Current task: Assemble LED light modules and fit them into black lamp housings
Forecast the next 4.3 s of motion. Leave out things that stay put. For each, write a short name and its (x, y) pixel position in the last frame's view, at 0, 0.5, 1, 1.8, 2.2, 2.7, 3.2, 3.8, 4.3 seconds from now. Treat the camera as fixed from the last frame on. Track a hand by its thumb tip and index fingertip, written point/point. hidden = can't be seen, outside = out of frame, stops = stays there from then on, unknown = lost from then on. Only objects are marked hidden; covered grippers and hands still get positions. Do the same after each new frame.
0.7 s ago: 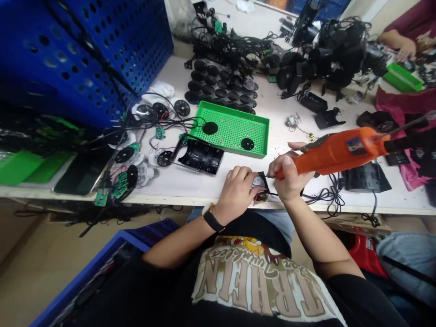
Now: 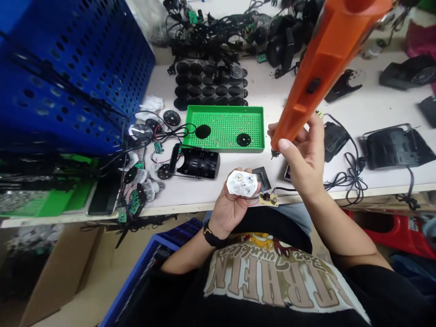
orange electric screwdriver: (320, 64) (309, 67) (285, 48) (292, 47) (305, 71) (305, 71) (280, 28) (287, 157) (292, 162)
white LED module with wires: (243, 183) (245, 184) (263, 186) (255, 188) stops
black round plastic disc: (243, 139) (243, 139) (243, 139) (245, 134) (242, 147) (239, 162) (236, 170) (239, 175) (238, 175)
left hand: (239, 182)/(244, 171) (238, 180)/(250, 169) (247, 190)/(255, 179) (252, 139)/(241, 130) (250, 155)/(248, 152) (245, 169)/(247, 157) (237, 172)/(238, 163) (239, 178)/(241, 169) (239, 178)/(241, 170)
right hand: (278, 144)/(290, 108) (277, 135)/(300, 94) (259, 199)/(249, 175) (269, 111)/(308, 56) (252, 152)/(247, 153) (246, 163)/(243, 165) (254, 76)/(251, 55) (251, 163)/(237, 146) (251, 168)/(242, 137)

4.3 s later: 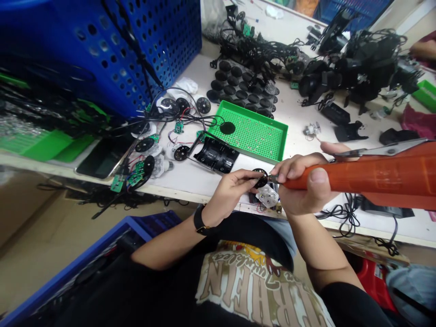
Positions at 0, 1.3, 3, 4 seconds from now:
orange electric screwdriver: (371, 175) (401, 204) (390, 196) (408, 194)
black round plastic disc: (260, 178) (273, 198) (270, 195) (266, 195)
left hand: (262, 181)/(262, 175) (280, 207)/(276, 187) (273, 204)/(273, 188) (271, 205)/(271, 185)
right hand: (322, 171)/(311, 143) (339, 193)/(335, 190) (309, 183)/(304, 175) (346, 185)/(352, 172)

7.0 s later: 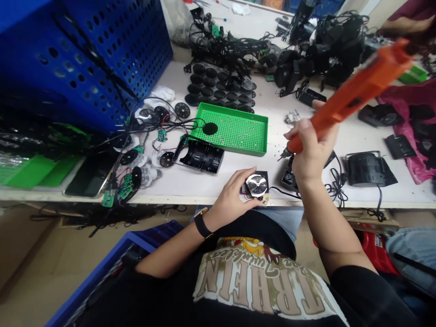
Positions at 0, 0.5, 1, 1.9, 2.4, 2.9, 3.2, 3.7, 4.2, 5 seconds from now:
orange electric screwdriver: (351, 95) (306, 70) stops
white LED module with wires: (256, 186) (254, 182) (279, 179) (331, 192) (387, 192) (270, 172) (258, 173) (256, 172) (258, 174) (261, 174)
black round plastic disc: (257, 184) (254, 181) (282, 183) (337, 186) hidden hidden hidden hidden hidden hidden
black lamp housing half with lens: (290, 174) (290, 174) (290, 174) (290, 174) (293, 165) (267, 180) (256, 180) (254, 179) (255, 179) (257, 179)
left hand: (262, 202)/(259, 168) (260, 193)/(254, 164) (273, 177)/(273, 168) (323, 182)/(322, 168) (293, 171)/(294, 166) (263, 158)/(270, 155) (245, 157)/(263, 158) (243, 157)/(263, 160) (247, 154)/(263, 158) (263, 161)/(266, 166)
right hand: (299, 122)/(306, 98) (281, 197)/(283, 182) (286, 191)/(299, 180) (333, 203)/(342, 206) (381, 192)/(394, 192) (283, 170)/(285, 172) (270, 169)/(274, 171) stops

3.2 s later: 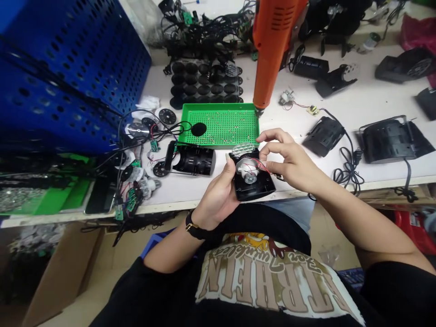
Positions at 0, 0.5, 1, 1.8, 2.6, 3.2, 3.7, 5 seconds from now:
white LED module with wires: (248, 170) (246, 170) (248, 171) (251, 171) (252, 169) (240, 164) (239, 166) (237, 173)
black lamp housing half with lens: (252, 175) (250, 175) (250, 174) (251, 175) (253, 174) (242, 165) (235, 157) (234, 159)
left hand: (232, 155)/(253, 151) (231, 155)/(254, 154) (233, 151)/(253, 152) (250, 156)/(255, 161) (246, 147)/(256, 153) (222, 140)/(240, 139) (241, 162)/(224, 132) (250, 172)/(220, 137)
right hand: (260, 164)/(263, 166) (258, 162)/(261, 165) (258, 162)/(261, 165) (259, 162)/(261, 167) (261, 159)/(266, 165) (264, 174)/(264, 155) (256, 168)/(254, 149) (248, 170)/(240, 167)

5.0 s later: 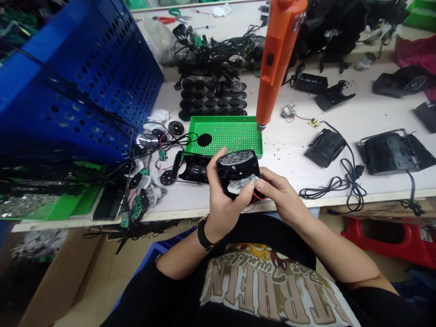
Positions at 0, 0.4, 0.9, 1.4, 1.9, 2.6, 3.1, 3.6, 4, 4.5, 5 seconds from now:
white LED module with wires: (241, 184) (240, 185) (239, 190) (240, 189) (241, 185) (243, 183) (233, 176) (236, 177) (236, 176) (229, 174) (238, 181)
left hand: (253, 184)/(226, 150) (253, 184)/(226, 152) (247, 194)/(222, 153) (254, 190)/(223, 154) (251, 184)/(227, 153) (251, 176)/(232, 156) (219, 157)/(226, 155) (221, 159)/(228, 156) (219, 159)/(230, 155) (207, 156)/(219, 149) (222, 160)/(235, 158)
right hand: (252, 181)/(244, 178) (252, 183)/(242, 179) (255, 180)/(241, 178) (257, 178)/(240, 179) (260, 182)/(243, 177) (252, 177)/(249, 183) (280, 190)/(272, 187) (272, 182)/(254, 174) (259, 184)/(256, 193) (268, 177)/(267, 180) (253, 188)/(249, 194)

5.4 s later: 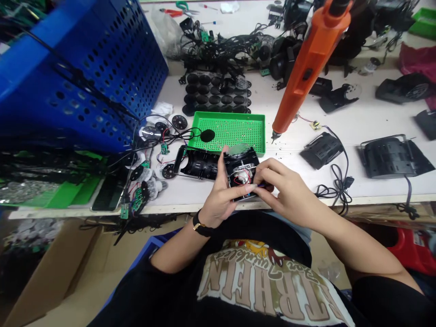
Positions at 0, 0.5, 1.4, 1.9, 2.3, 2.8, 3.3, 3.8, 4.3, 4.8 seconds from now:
white LED module with wires: (243, 175) (240, 172) (243, 172) (242, 172) (243, 174) (245, 172) (250, 176) (256, 181) (246, 176) (247, 175)
black lamp housing half with lens: (243, 173) (238, 168) (238, 168) (239, 168) (240, 168) (242, 168) (251, 170) (256, 174) (248, 173) (247, 172)
left hand: (256, 187)/(228, 144) (259, 178)/(215, 143) (262, 178)/(209, 146) (260, 178)/(216, 144) (261, 181)/(218, 141) (261, 182)/(223, 141) (266, 185)/(235, 142) (270, 190)/(241, 146) (263, 187)/(236, 150) (260, 184)/(233, 148)
right hand: (258, 186)/(255, 187) (274, 187)/(266, 180) (270, 188)/(263, 178) (265, 187)/(257, 183) (268, 187)/(262, 186) (268, 195)/(259, 188) (271, 186)/(271, 167) (271, 192)/(266, 172) (286, 184)/(286, 158) (299, 163)/(314, 134)

